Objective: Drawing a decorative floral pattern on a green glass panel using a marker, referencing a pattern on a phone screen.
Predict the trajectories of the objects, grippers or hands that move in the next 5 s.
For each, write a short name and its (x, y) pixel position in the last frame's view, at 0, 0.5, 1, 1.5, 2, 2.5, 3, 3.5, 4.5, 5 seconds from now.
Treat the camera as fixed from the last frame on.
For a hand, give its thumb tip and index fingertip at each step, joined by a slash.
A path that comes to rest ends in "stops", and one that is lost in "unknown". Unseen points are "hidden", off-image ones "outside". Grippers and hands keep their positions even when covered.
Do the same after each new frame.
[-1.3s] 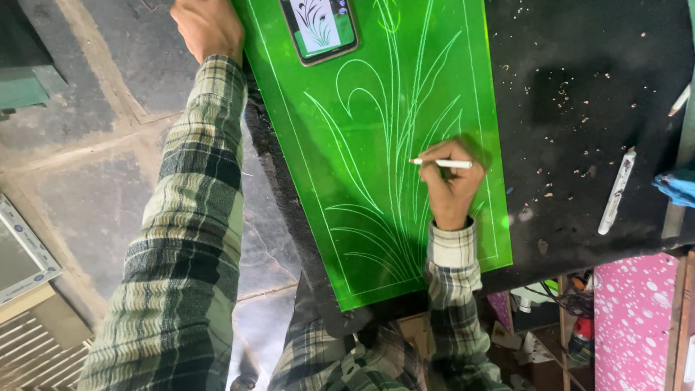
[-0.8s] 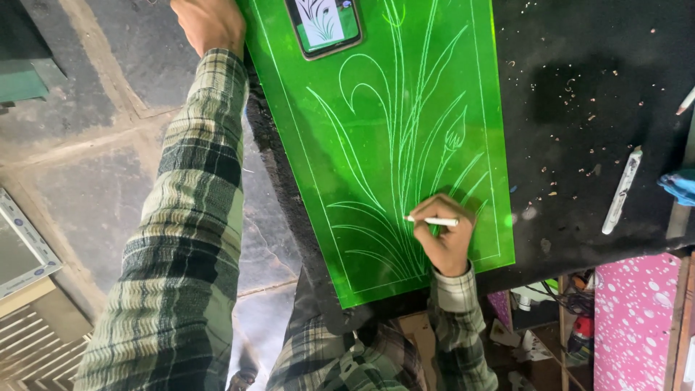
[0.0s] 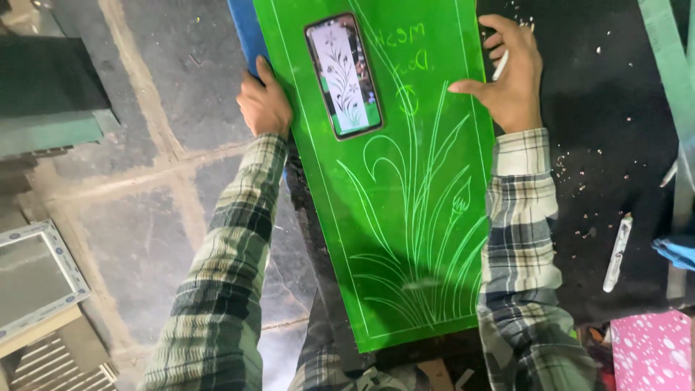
white marker pencil: (501, 65) (492, 59) (476, 46) (470, 52) (469, 50) (467, 42) (459, 45) (465, 47) (467, 50) (466, 54)
right hand: (450, 87)/(486, 25) (437, 92)/(477, 3) (429, 95)/outside (421, 107)/outside (418, 103)/outside (431, 106)/outside (405, 64)/outside (420, 52)/(468, 5) (422, 54)/(463, 17) (431, 47)/(453, 27)

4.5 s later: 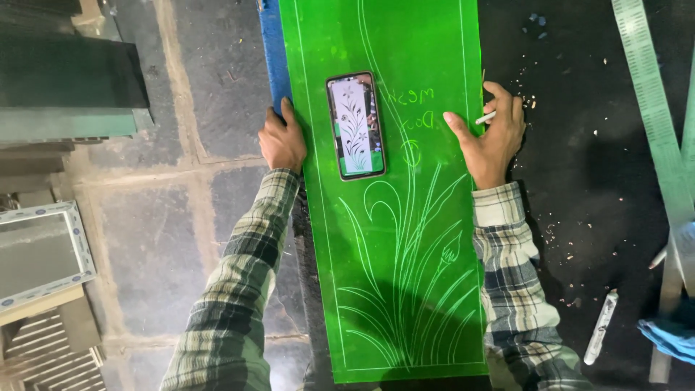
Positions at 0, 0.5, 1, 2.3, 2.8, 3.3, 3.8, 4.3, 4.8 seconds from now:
white marker pencil: (485, 117) (484, 121) (526, 112) (505, 137) (548, 212) outside (536, 374) (535, 363) (532, 369)
left hand: (285, 99)/(283, 112) (285, 100)/(284, 114) (283, 98)/(283, 112) (286, 94)/(284, 107) (274, 90)/(278, 103) (284, 117)/(282, 115) (291, 149)/(294, 156) (293, 144)/(293, 155) (305, 201)/(291, 181)
right hand: (442, 115)/(484, 87) (451, 112)/(475, 94) (531, 113)/(504, 129) (525, 122)/(544, 82) (567, 192)/(573, 177) outside (548, 354)/(530, 344) (540, 337)/(524, 330) (530, 349)/(530, 341)

